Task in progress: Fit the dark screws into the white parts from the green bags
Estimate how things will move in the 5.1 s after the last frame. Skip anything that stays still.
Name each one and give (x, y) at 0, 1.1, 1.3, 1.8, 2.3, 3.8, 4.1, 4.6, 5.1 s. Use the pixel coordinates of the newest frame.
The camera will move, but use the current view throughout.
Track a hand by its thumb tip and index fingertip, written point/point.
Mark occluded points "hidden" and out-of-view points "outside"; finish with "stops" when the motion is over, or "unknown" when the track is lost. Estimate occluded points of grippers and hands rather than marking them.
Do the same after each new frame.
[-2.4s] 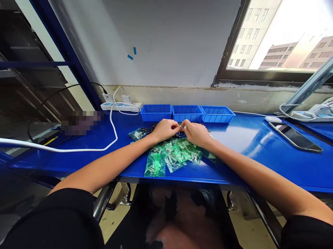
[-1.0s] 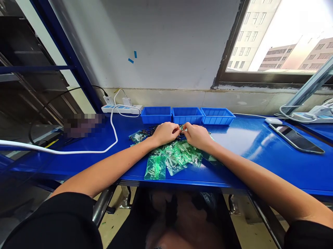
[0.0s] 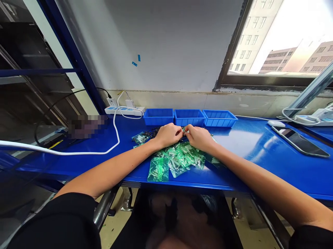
left hand: (181, 133)/(178, 137) (181, 131)/(182, 132) stops

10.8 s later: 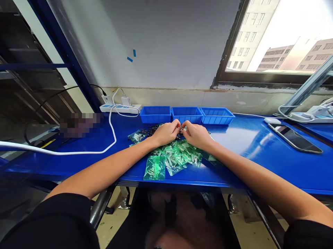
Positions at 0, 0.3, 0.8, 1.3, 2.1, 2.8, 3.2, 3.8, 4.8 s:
small white part with dark screw: (183, 129) (182, 129) (183, 129) (182, 128) (183, 129) (183, 129) (182, 129) (189, 119) (220, 113)
left hand: (179, 128)/(179, 130) (179, 128)/(179, 130) (179, 129)/(180, 130) (179, 129)/(180, 129) (178, 129)/(179, 130) (178, 129)/(178, 131) (178, 128)/(179, 130) (179, 131)/(179, 132) (182, 135)/(183, 134)
right hand: (183, 131)/(182, 128) (182, 131)/(182, 129) (182, 130)/(182, 129) (182, 128)/(184, 132) (182, 131)/(182, 129) (183, 131)/(182, 128) (181, 133)/(181, 130) (189, 120)/(188, 120) (219, 114)/(218, 115)

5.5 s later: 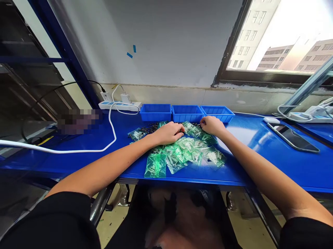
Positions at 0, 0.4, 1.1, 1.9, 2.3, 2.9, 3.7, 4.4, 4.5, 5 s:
small white part with dark screw: hidden (202, 123) (184, 128) stops
right hand: (202, 124)/(199, 125) (203, 125)/(200, 125) (185, 130)/(181, 129) (183, 132)/(183, 132) (183, 132)/(183, 132) (184, 131)/(183, 133) (185, 132)/(183, 131) (184, 132)/(183, 132) stops

